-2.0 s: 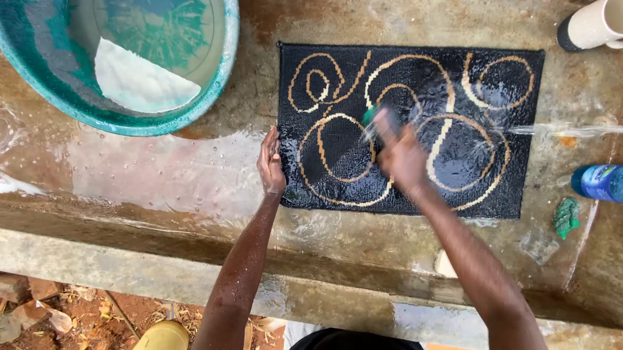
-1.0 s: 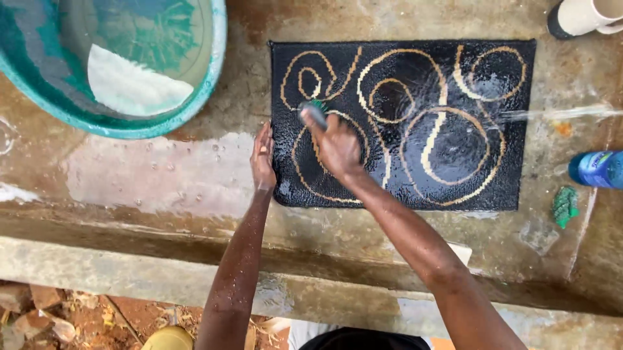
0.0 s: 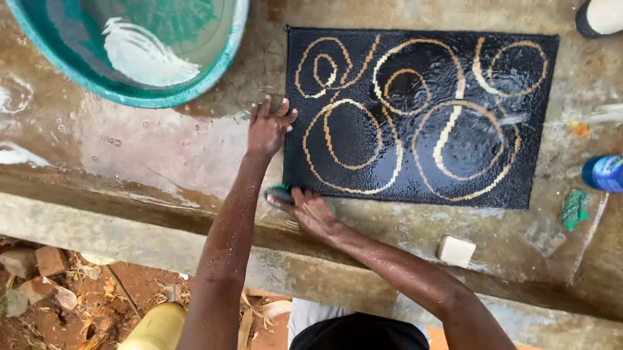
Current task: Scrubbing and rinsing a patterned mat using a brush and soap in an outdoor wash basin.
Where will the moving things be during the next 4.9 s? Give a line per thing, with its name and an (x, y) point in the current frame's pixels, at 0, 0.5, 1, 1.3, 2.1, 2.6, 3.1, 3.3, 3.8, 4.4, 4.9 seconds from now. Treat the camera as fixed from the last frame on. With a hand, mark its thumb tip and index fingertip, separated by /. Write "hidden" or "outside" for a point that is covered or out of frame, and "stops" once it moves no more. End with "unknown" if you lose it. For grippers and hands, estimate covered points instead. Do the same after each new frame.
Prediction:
green scrub brush: (290, 199) (411, 92) (383, 141) (451, 105) (490, 89) (392, 199) (501, 99) (423, 179) (504, 80) (468, 150) (444, 201)
left hand: (289, 128)/(297, 112) (295, 171)/(300, 114) (291, 171)/(292, 112) (288, 169)/(290, 110) (375, 156)/(370, 118) (375, 138)/(369, 118) (387, 153)/(371, 112) (390, 144)/(372, 104) (388, 133)/(376, 103) (386, 130)/(377, 101) (391, 132)/(383, 102)
right hand: (298, 200)/(284, 189) (415, 108)/(409, 80) (391, 160)/(395, 153) (453, 133)/(455, 93) (488, 113)/(511, 64) (388, 208)/(366, 192) (495, 97)/(508, 74) (414, 170)/(408, 156) (504, 84)/(512, 49) (463, 150)/(450, 130) (447, 206)/(428, 182)

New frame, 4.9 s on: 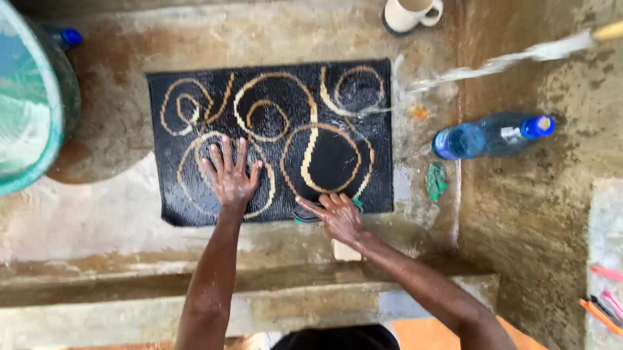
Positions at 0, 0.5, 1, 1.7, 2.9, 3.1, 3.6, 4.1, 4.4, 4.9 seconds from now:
black patterned mat: (274, 143) (270, 153) (276, 146) (276, 143) (279, 137) (277, 136) (281, 134) (282, 132) (282, 133) (287, 143)
green scrub brush: (321, 209) (365, 130) (355, 191) (365, 62) (351, 61) (313, 106) (345, 113) (368, 96) (348, 159) (340, 201)
left hand: (257, 162)/(240, 138) (313, 158)/(310, 135) (315, 155)/(312, 134) (317, 159)/(311, 132) (318, 156)/(310, 128) (315, 154)/(310, 130) (305, 151)/(290, 127) (301, 150)/(289, 123) (299, 152)/(289, 125) (296, 148)/(296, 126)
right hand: (327, 212)/(299, 197) (378, 133)/(361, 112) (368, 193)/(330, 186) (370, 73)/(358, 39) (356, 79)/(339, 44) (318, 110)/(295, 88) (354, 123)/(340, 93) (376, 107)/(361, 77) (355, 163)/(330, 140) (346, 216)/(345, 175)

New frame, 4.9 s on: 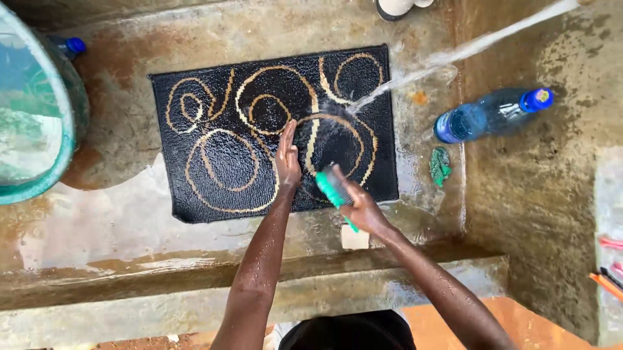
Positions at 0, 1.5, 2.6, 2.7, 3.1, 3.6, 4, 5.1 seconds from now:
black patterned mat: (277, 134) (288, 163) (288, 163) (288, 163) (285, 148) (282, 143) (286, 152) (376, 181)
green scrub brush: (336, 192) (404, 137) (402, 138) (411, 142) (440, 136) stops
left hand: (291, 142)/(291, 122) (390, 120)/(381, 95) (386, 141)/(376, 117) (387, 149)/(378, 124) (347, 162)/(346, 136) (224, 168)/(185, 157) (226, 175)/(195, 170) (272, 176)/(253, 162)
right hand: (342, 207)/(338, 165) (407, 143)/(409, 102) (403, 126)/(412, 93) (408, 133)/(418, 102) (373, 153)/(377, 123) (383, 131)/(398, 109) (390, 131)/(393, 122) (504, 127)/(507, 110)

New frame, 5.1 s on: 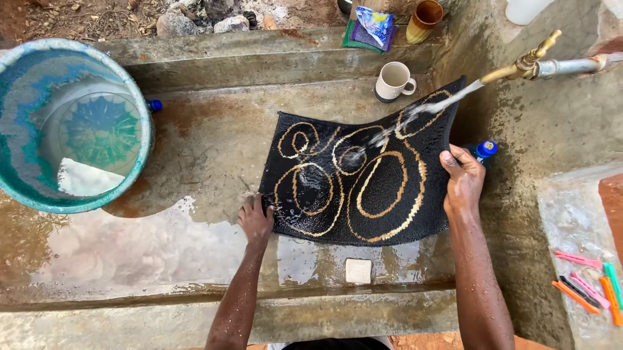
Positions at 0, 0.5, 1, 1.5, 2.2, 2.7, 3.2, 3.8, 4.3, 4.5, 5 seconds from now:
black patterned mat: (355, 175) (354, 186) (328, 214) (292, 137) (293, 131) (303, 138) (312, 144) (317, 148) (354, 151) stops
green scouring pad: (423, 202) (423, 202) (423, 202) (423, 202) (423, 202) (423, 202) (432, 198) (443, 192) (407, 175) (430, 171) (416, 166)
left hand: (272, 207)/(258, 193) (267, 199)/(263, 183) (198, 190)/(195, 176) (151, 145)/(157, 140) (221, 136)/(223, 130) (232, 127)/(228, 122) (271, 159)/(248, 140) (347, 219)/(342, 189) (391, 184)/(384, 174) (387, 178)/(385, 167) (393, 168)/(390, 159)
right hand: (440, 154)/(441, 145) (441, 160)/(442, 148) (446, 185)/(454, 160) (419, 137)/(412, 122) (364, 155)/(384, 134) (385, 184)/(390, 162) (434, 198)/(438, 180) (438, 199)/(440, 192) (409, 186)/(405, 174) (425, 178)/(421, 166) (412, 162)/(410, 159)

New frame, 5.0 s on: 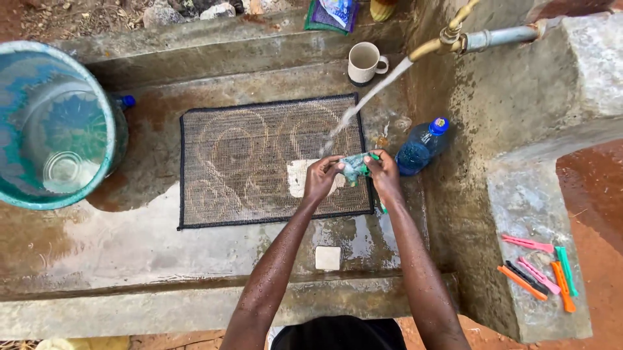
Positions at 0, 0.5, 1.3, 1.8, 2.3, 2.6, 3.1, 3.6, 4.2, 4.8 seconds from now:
green scouring pad: (354, 166) (352, 153) (348, 135) (332, 130) (335, 147) (346, 167) (348, 144) (333, 129) (331, 137) (333, 193)
white soap bar: (327, 258) (327, 258) (327, 258) (327, 258) (333, 255) (334, 240) (319, 154) hidden hidden hidden
left hand: (342, 167)/(341, 157) (340, 137)/(340, 125) (343, 99)/(339, 90) (329, 176)/(309, 157) (326, 262)/(347, 248) (336, 245)/(341, 233) (325, 146)/(324, 144) (314, 116)/(336, 113) (318, 131)/(334, 133) (318, 176)/(331, 179)
right hand: (364, 159)/(364, 156) (372, 139)/(360, 135) (367, 128)/(349, 127) (352, 124)/(342, 119) (354, 138)/(340, 136) (362, 159)/(351, 156) (346, 145)/(346, 132) (331, 138)/(334, 124) (328, 145)/(332, 135) (333, 196)/(335, 184)

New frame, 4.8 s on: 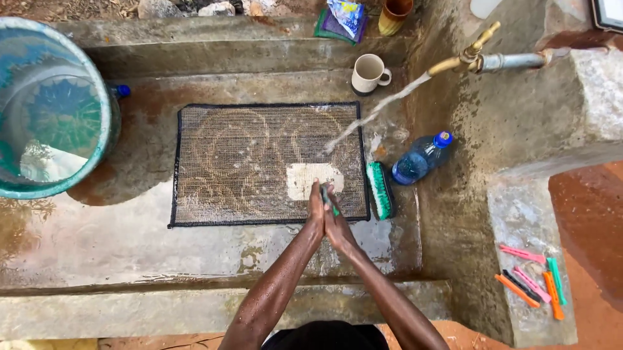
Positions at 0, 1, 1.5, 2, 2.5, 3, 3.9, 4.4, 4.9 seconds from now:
black patterned mat: (270, 163) (270, 163) (270, 163) (277, 143) (271, 113) (266, 98) (266, 83) (248, 71) (228, 64)
green scouring pad: (330, 199) (321, 210) (312, 221) (304, 176) (284, 185) (270, 181) (243, 172) (234, 169) (228, 145)
left hand: (314, 181)/(326, 183) (308, 193)/(321, 192) (295, 196)/(309, 192) (283, 196)/(284, 188) (252, 184)/(244, 165) (254, 182)/(245, 164) (232, 172)/(227, 160) (229, 167)/(222, 158) (227, 167)/(219, 156)
right hand: (330, 202)/(331, 190) (323, 223)/(326, 211) (315, 224)/(317, 222) (306, 184)/(309, 162) (280, 188)/(278, 166) (270, 181)/(261, 173) (250, 168)/(238, 157) (239, 151)/(224, 139) (228, 128)/(218, 117)

